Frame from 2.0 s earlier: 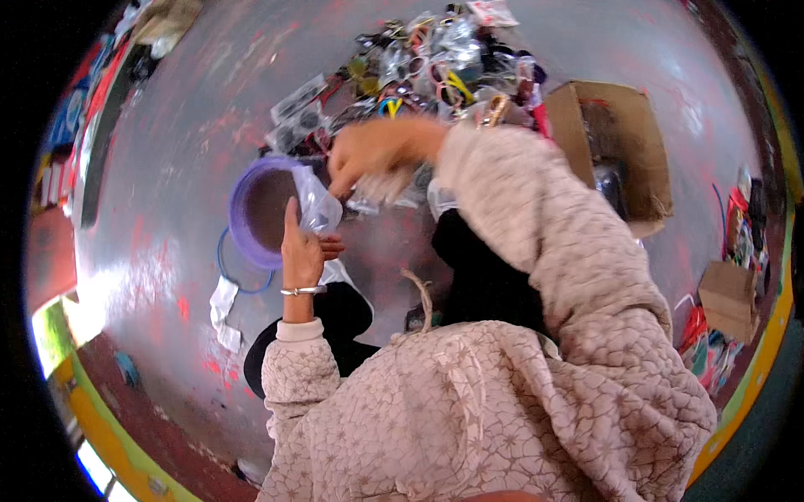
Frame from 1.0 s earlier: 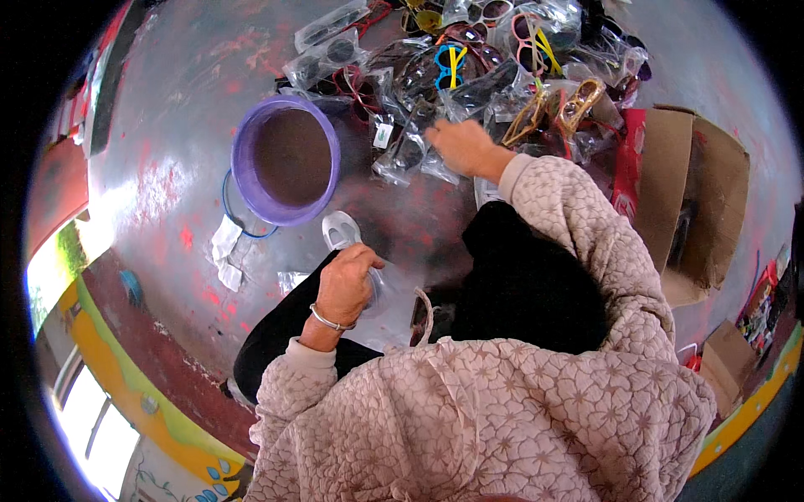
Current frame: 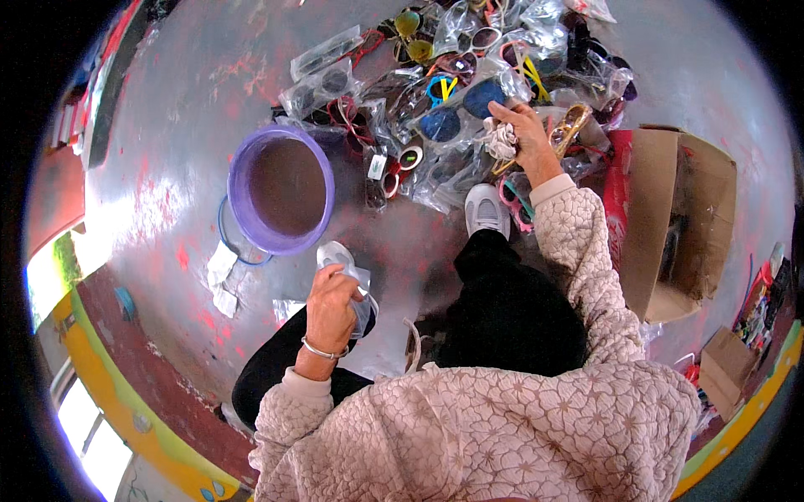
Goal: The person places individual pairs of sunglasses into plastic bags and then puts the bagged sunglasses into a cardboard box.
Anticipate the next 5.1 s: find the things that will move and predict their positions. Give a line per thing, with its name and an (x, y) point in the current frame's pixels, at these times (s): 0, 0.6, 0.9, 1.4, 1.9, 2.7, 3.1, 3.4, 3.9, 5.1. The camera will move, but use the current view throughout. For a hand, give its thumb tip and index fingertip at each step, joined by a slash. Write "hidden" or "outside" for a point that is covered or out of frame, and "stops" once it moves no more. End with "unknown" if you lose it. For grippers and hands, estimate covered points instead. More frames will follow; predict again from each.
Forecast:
blue-lens sunglasses in clear bag: (461, 112) (505, 120) (557, 167) (342, 423) (287, 328) (322, 366) (311, 365) (296, 351) (300, 349) (292, 383)
empty clear plastic bag: (357, 295) (363, 307) (330, 287) (291, 310) (299, 305) (359, 315) (356, 320) (255, 313) (250, 310) (355, 349)
crumpled beige cloth: (500, 139) (541, 150) (599, 185) (509, 320) (458, 227) (431, 275) (412, 277) (412, 297) (413, 285) (428, 307)
left hand: (349, 292)/(355, 291) (331, 295)/(348, 272) (311, 275)/(311, 225) (240, 280)/(292, 246) (263, 269)/(287, 256) (326, 270)/(326, 248) (326, 271)/(321, 272) (327, 272)/(318, 279) (333, 277)/(325, 288) (315, 285)/(348, 288)
right hand: (492, 104)/(499, 111) (533, 106)/(533, 111) (580, 122)/(578, 128) (382, 274)/(414, 265) (369, 164)/(401, 166) (347, 214)/(343, 195) (321, 215)/(344, 200) (318, 256)/(351, 256) (341, 237)/(349, 246) (342, 257)/(364, 256)

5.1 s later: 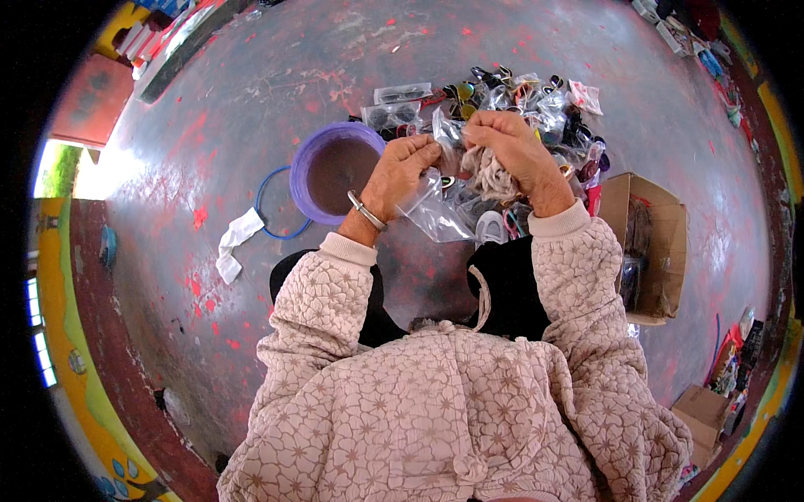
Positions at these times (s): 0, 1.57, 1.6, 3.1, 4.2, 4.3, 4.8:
blue-lens sunglasses in clear bag: (448, 146) (456, 150) (454, 150) (457, 233) (454, 173) (453, 173) (444, 151)
empty clear plastic bag: (431, 211) (427, 192) (424, 197) (411, 248) (421, 222) (420, 220) (435, 199)
crumpled beige cloth: (490, 174) (511, 187) (511, 187) (503, 188) (494, 175) (493, 175) (482, 190)
left hand: (439, 148)/(449, 162) (445, 152)/(442, 119) (453, 158)/(452, 123) (463, 200)/(478, 193) (444, 162)/(446, 172) (445, 162)/(445, 171) (443, 157)/(439, 157)
right hand: (466, 132)/(467, 144) (486, 147)/(481, 145) (488, 150)/(483, 148) (467, 162)/(466, 161) (467, 141)/(475, 141) (467, 140)/(475, 140) (450, 137)/(460, 155)

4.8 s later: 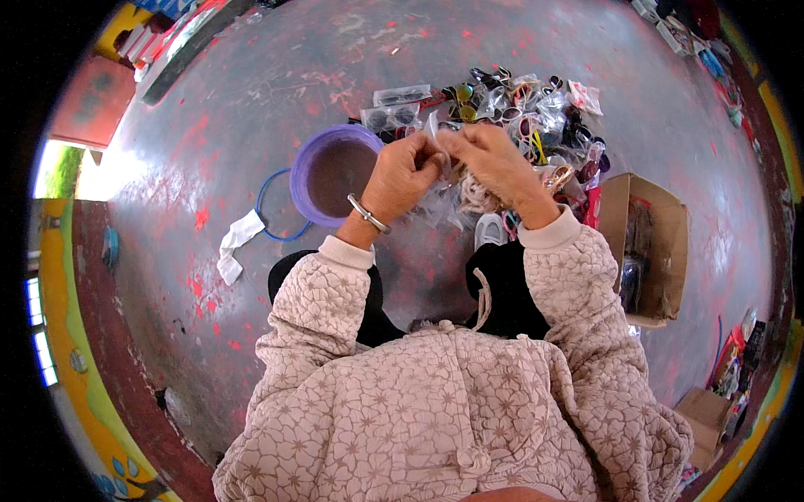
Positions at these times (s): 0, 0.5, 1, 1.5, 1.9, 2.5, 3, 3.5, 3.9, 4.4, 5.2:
blue-lens sunglasses in clear bag: (440, 153) (441, 152) (435, 153) (434, 137) (430, 139) (397, 151) (431, 120) (430, 117) (426, 117) (422, 125) (425, 132)
empty clear plastic bag: (431, 201) (429, 208) (424, 211) (430, 187) (433, 191) (446, 213) (395, 180) (401, 184) (399, 182) (393, 179) (392, 186)
crumpled beige cloth: (477, 192) (477, 190) (466, 190) (472, 179) (473, 185) (475, 194) (496, 164) (502, 160) (512, 167) (512, 178) (509, 181)
left hand: (439, 159)/(435, 159) (440, 144)/(435, 161) (438, 148)/(434, 148) (415, 142)/(404, 127) (421, 145)/(410, 121) (451, 169)/(453, 117) (375, 120)/(367, 115) (371, 121)/(382, 130) (360, 117)/(376, 132) (360, 116)/(360, 132) (366, 116)/(365, 132)
right hand: (446, 139)/(456, 157) (451, 153)/(447, 161) (445, 152)/(441, 159) (473, 132)/(475, 138) (458, 140)/(457, 136) (457, 148)/(460, 151) (497, 115)/(498, 120) (499, 109)/(491, 122) (499, 113)/(494, 124) (484, 126)/(485, 144) (481, 130)/(484, 147)

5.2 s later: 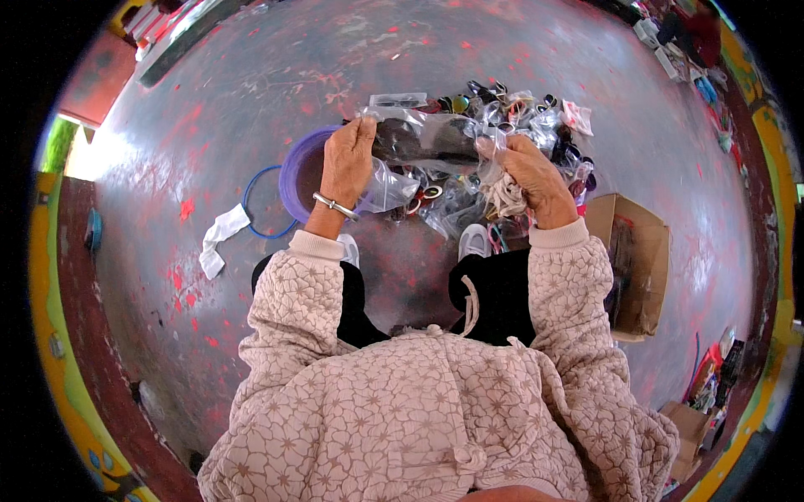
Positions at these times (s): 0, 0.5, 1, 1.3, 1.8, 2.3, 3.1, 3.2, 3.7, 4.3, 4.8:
blue-lens sunglasses in clear bag: (427, 139) (428, 138) (437, 118) (429, 117) (434, 115) (439, 118) (431, 142) (433, 144) (431, 177) (441, 200) (459, 124)
empty clear plastic bag: (389, 190) (387, 188) (389, 189) (392, 176) (381, 179) (376, 181) (368, 191) (370, 190) (385, 208) (389, 207) (392, 207)
crumpled beige cloth: (504, 193) (505, 188) (512, 176) (499, 181) (493, 177) (504, 174) (502, 185) (505, 184) (494, 204) (498, 202) (513, 174)
left hand: (371, 118)/(367, 134) (368, 118)/(366, 136) (381, 119)/(395, 134) (366, 114)/(379, 127) (375, 118)/(365, 136) (377, 120)/(367, 136) (369, 118)/(368, 128) (376, 124)/(372, 131) (423, 157)/(420, 155) (426, 176)/(423, 180) (407, 132)/(418, 171)
right hand: (481, 142)/(482, 159) (487, 137)/(493, 159) (503, 129)/(504, 152) (490, 140)/(489, 140) (499, 139)/(502, 153) (509, 136)/(512, 149) (493, 146)/(497, 154) (499, 146)/(502, 155) (474, 153)/(477, 152) (477, 156)/(475, 152) (522, 131)/(526, 144)

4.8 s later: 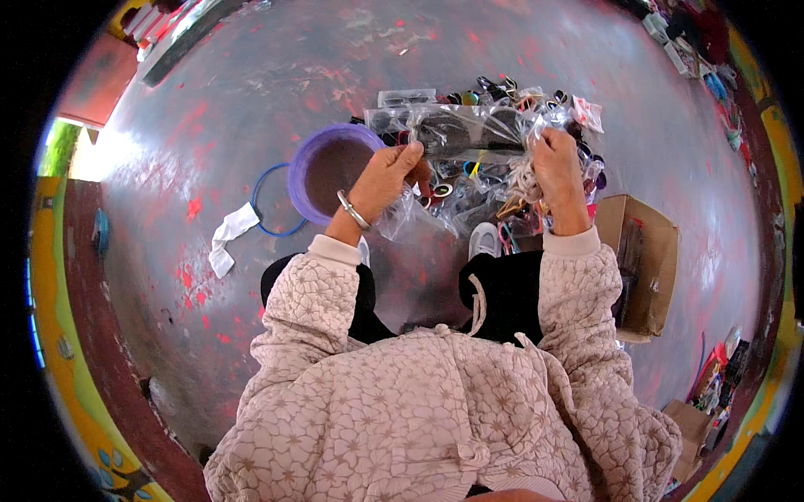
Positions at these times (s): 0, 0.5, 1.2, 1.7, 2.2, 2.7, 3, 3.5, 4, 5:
blue-lens sunglasses in clear bag: (471, 131) (468, 134) (446, 116) (433, 117) (435, 119) (428, 119) (427, 127) (372, 84) (412, 127) (416, 141)
empty clear plastic bag: (404, 216) (402, 215) (434, 210) (438, 205) (428, 206) (396, 188) (383, 183) (359, 168) (370, 182) (423, 198)
crumpled beige cloth: (525, 181) (532, 180) (499, 177) (501, 181) (505, 186) (500, 183) (503, 182) (525, 173) (511, 189) (485, 192)
left hand: (418, 141)/(430, 179) (412, 152)/(404, 185) (427, 135)/(438, 155) (423, 133)/(430, 160) (427, 138)/(430, 159) (384, 120)/(394, 143) (369, 113)/(372, 142) (308, 103)/(324, 128) (334, 106)/(345, 137) (414, 141)/(425, 139)
right hand: (535, 137)/(538, 150) (531, 139)/(527, 151) (511, 139)/(508, 153) (500, 133)/(492, 133) (498, 136)/(491, 143) (499, 137)/(496, 150) (491, 137)/(487, 149) (528, 122)/(516, 127) (490, 158)/(478, 121) (481, 147)/(477, 139)

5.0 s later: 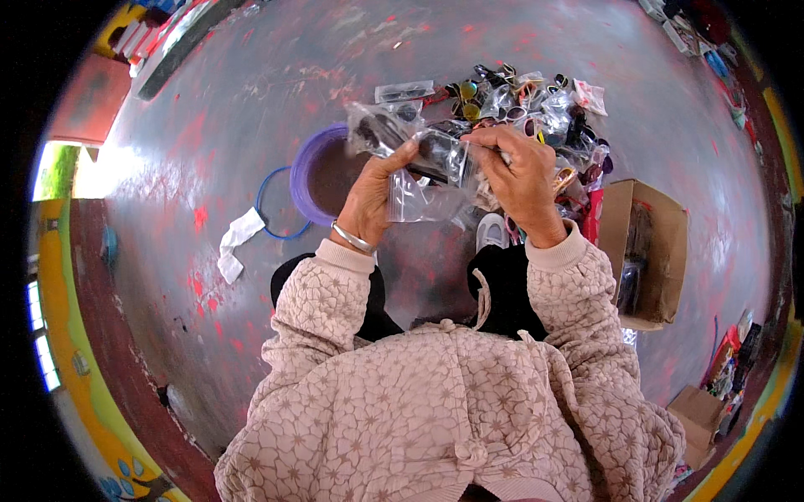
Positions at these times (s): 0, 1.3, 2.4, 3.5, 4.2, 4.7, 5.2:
blue-lens sunglasses in clear bag: (412, 143) (387, 141) (409, 141) (452, 165) (455, 200) (470, 162) (466, 157)
empty clear plastic bag: (425, 200) (417, 184) (442, 190) (411, 220) (410, 234) (390, 225) (398, 224)
crumpled beige cloth: (486, 192) (477, 196) (482, 183) (510, 188) (509, 203) (530, 188) (537, 175)
left hand: (411, 143)/(422, 139) (390, 134)/(405, 133) (420, 136)/(435, 136) (425, 161)/(419, 162) (445, 179)/(428, 182) (416, 165)/(413, 168) (410, 161)/(404, 179)
right hand: (479, 145)/(474, 137) (460, 151)/(460, 139) (468, 138)/(462, 128) (491, 145)/(488, 131) (483, 159)/(478, 154) (516, 137)/(513, 132) (531, 131)/(530, 132)

